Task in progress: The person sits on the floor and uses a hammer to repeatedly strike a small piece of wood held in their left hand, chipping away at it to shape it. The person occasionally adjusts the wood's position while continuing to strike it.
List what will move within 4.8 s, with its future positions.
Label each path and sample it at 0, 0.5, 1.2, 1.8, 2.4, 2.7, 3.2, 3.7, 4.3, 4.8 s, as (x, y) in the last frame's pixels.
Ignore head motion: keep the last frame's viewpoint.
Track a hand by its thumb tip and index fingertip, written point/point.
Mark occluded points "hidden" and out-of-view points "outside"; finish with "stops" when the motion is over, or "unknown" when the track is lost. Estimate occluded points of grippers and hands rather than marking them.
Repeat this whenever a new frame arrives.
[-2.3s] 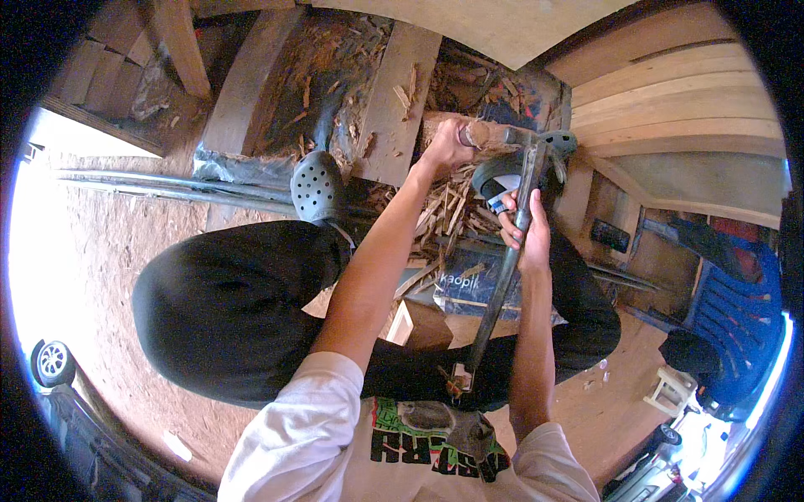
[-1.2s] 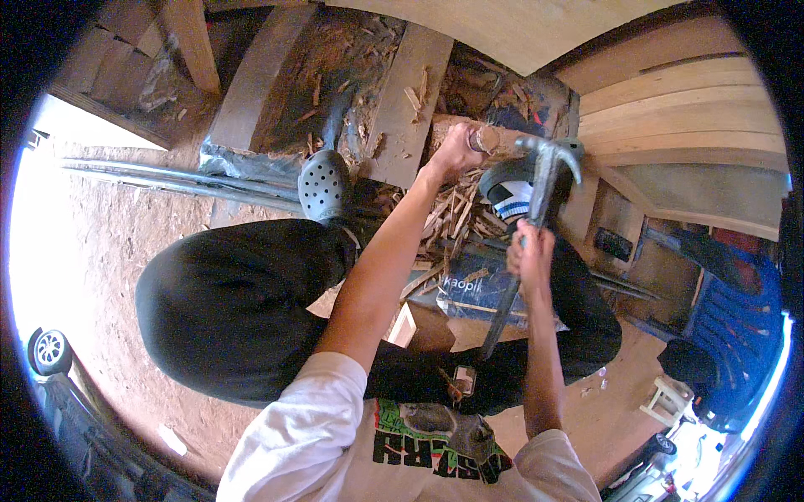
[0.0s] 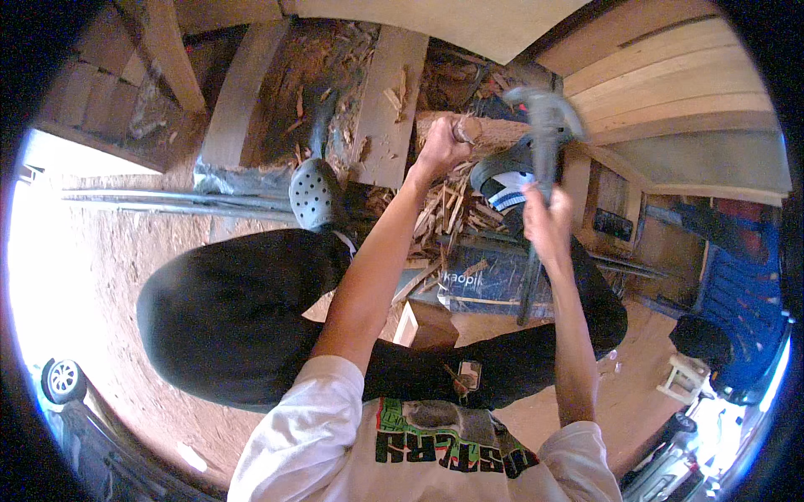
metal claw hammer: (543, 182) (522, 197) (473, 238) (480, 243) (487, 237) (486, 245) stops
wooden-handled chisel: (465, 132) (450, 125) (434, 132) (426, 110) (423, 104) (433, 101) (421, 100) (424, 103) (430, 104) (431, 103)
left hand: (470, 141)/(467, 133) (463, 134)/(460, 122) (467, 107)/(449, 110) (444, 70)/(443, 74) (438, 62)/(432, 68) (456, 81)/(436, 77) (446, 91)/(420, 82) (447, 94)/(419, 81) (456, 98)/(438, 90) (457, 99)/(438, 87)
right hand: (524, 187)/(522, 187) (503, 199)/(508, 213) (461, 209)/(466, 220) (465, 219)/(474, 230) (472, 220)/(481, 230) stops

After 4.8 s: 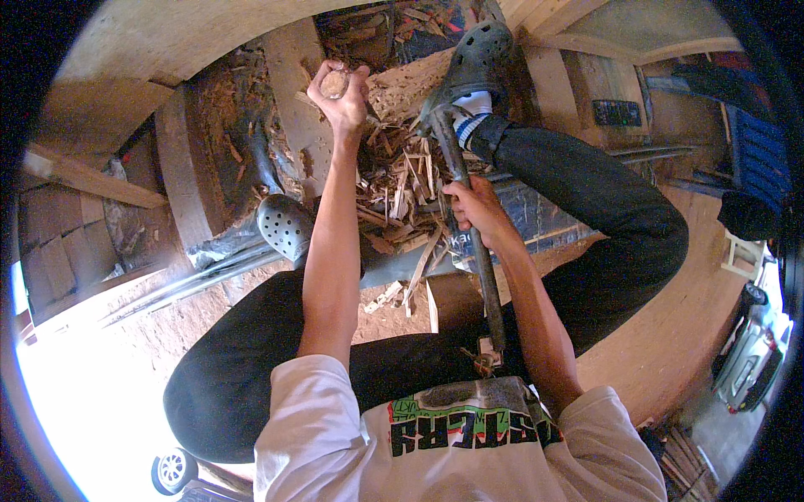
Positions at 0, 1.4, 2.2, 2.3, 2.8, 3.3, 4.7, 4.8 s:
metal claw hammer: (469, 205) (498, 113) (497, 221) (496, 225) (472, 259) (467, 266) (467, 254) (473, 243)
wooden-handled chisel: (337, 87) (371, 88) (326, 76) (325, 74) (340, 65) (362, 103) (328, 77) (332, 79)
left hand: (361, 66)/(334, 67) (395, 82)/(385, 89) (351, 55)/(344, 72) (349, 53)/(342, 69) (370, 48)/(360, 60) (383, 66)/(362, 57) (353, 53)/(344, 72) (362, 55)/(351, 76)
right hand: (444, 188)/(457, 192) (476, 123)/(491, 145) (473, 209)/(487, 217) (471, 215)/(486, 223) (452, 231)/(463, 239) (444, 235)/(452, 243) (445, 228)/(453, 235) (449, 215)/(460, 226)

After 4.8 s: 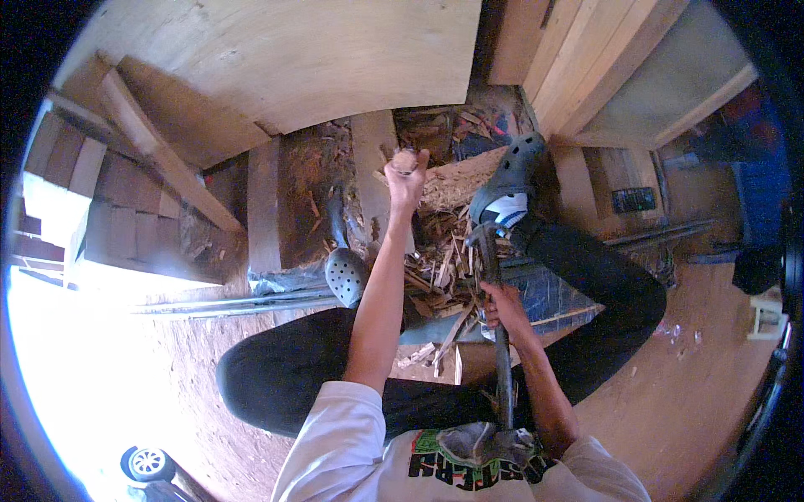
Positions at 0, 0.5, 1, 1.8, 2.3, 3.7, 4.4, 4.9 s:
metal claw hammer: (498, 307) (527, 170) (570, 158) (554, 153) (576, 134) (525, 154) (536, 177) (475, 228)
wooden-handled chisel: (404, 166) (436, 164) (441, 165) (428, 161) (427, 161) stops
left hand: (428, 151)/(418, 166) (449, 157)/(443, 167) (451, 164)/(448, 164) (451, 162)/(437, 173) (449, 162)/(440, 168) (444, 163)/(434, 168) (444, 164)/(435, 173) (441, 168)/(440, 162)
right hand: (481, 283)/(489, 294) (503, 187)/(504, 195) (569, 187)/(545, 207) (502, 175)/(513, 190) (522, 161)/(536, 180) (485, 191)/(501, 211) (501, 208)/(512, 221) (455, 230)/(468, 238)

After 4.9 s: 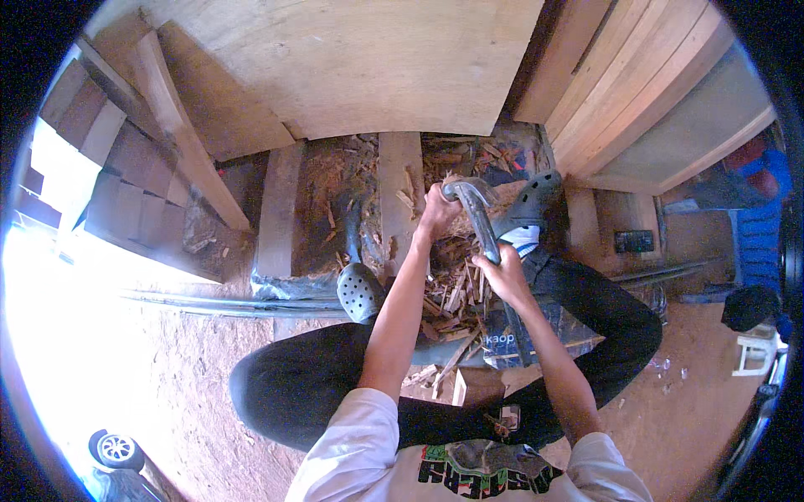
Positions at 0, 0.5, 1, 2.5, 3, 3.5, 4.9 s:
metal claw hammer: (494, 257) (488, 261) (479, 263) (518, 239) (504, 233) (566, 190) (504, 236)
left hand: (464, 196)/(464, 190) (460, 197)/(458, 193) (458, 197)/(457, 195) (458, 195)/(444, 179) (460, 200)/(453, 187) (459, 202)/(447, 187) (457, 202)/(447, 189)
right hand: (475, 257)/(486, 266) (467, 261)/(477, 267) (460, 258)/(469, 268) (505, 239)/(506, 248) (488, 227)/(499, 238) (534, 208)/(534, 222) (489, 239)/(497, 247)

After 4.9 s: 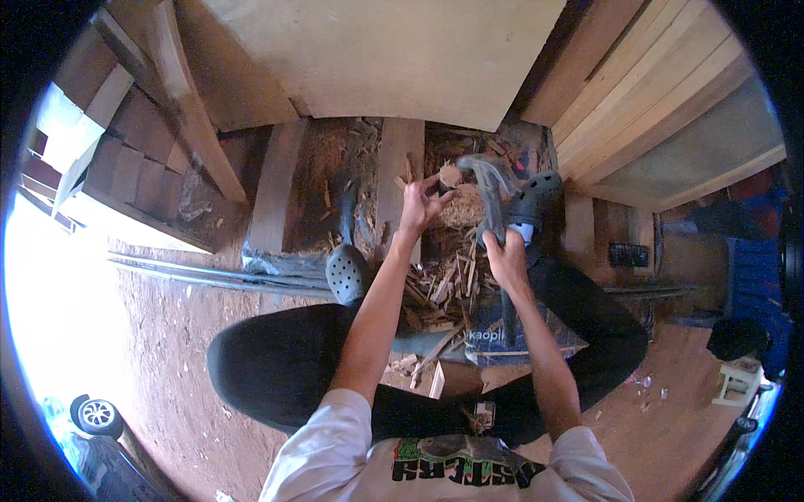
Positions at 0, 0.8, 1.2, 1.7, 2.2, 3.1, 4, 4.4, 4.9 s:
metal claw hammer: (498, 232) (489, 292) (488, 289) (487, 294) (486, 289) (516, 293) (514, 281) (548, 181) (506, 190)
wooden-handled chisel: (447, 178) (443, 162) (440, 155) (429, 174) (429, 160) (402, 176) (429, 171) (435, 164) (434, 163)
left hand: (455, 194)/(446, 180) (463, 158)/(451, 164) (459, 139)/(453, 146) (439, 145)/(431, 151) (429, 127)/(423, 137) (418, 155)/(415, 166) (450, 161)/(441, 167) stops
right hand: (482, 234)/(490, 243) (477, 278)/(484, 287) (474, 283)/(480, 291) (472, 286)/(478, 293) (474, 284)/(479, 291) (504, 280)/(512, 288) (500, 267)/(506, 279) (534, 186)/(539, 215) (486, 185)/(497, 194)

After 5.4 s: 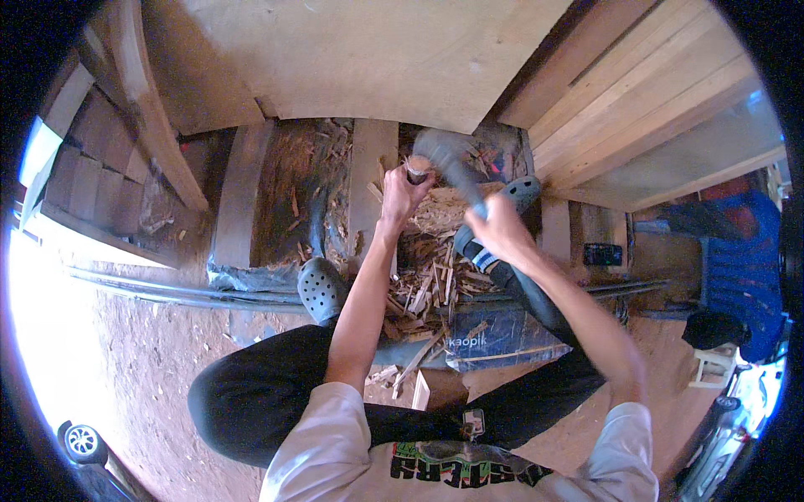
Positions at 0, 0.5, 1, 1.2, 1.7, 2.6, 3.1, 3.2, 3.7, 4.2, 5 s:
metal claw hammer: (480, 207) (575, 121) (538, 173) (591, 135) (539, 144) (520, 153) (493, 256) (482, 266) (457, 275) (454, 277) (449, 274)
wooden-handled chisel: (416, 171) (417, 173) (419, 172) (420, 173) (420, 172) (421, 171) (423, 169) (422, 168) (419, 165) (410, 171) (386, 191)
left hand: (433, 176)/(423, 172) (439, 184)/(424, 177) (441, 188)/(425, 175) (439, 186)/(425, 173) (436, 188)/(421, 176) (434, 184)/(422, 173) (440, 170)/(429, 167) (440, 171)/(430, 170) (435, 155)/(427, 154) (426, 150)/(413, 150) (378, 152)/(374, 163)
right hand: (474, 197)/(486, 211) (538, 139)/(549, 166) (517, 178)/(530, 186) (550, 132)/(555, 147) (513, 154)/(524, 178) (501, 165)/(506, 182) (476, 242)/(485, 251) (465, 252)/(470, 260) (444, 265)/(453, 269) (440, 264)/(449, 269) (435, 261)/(445, 266)

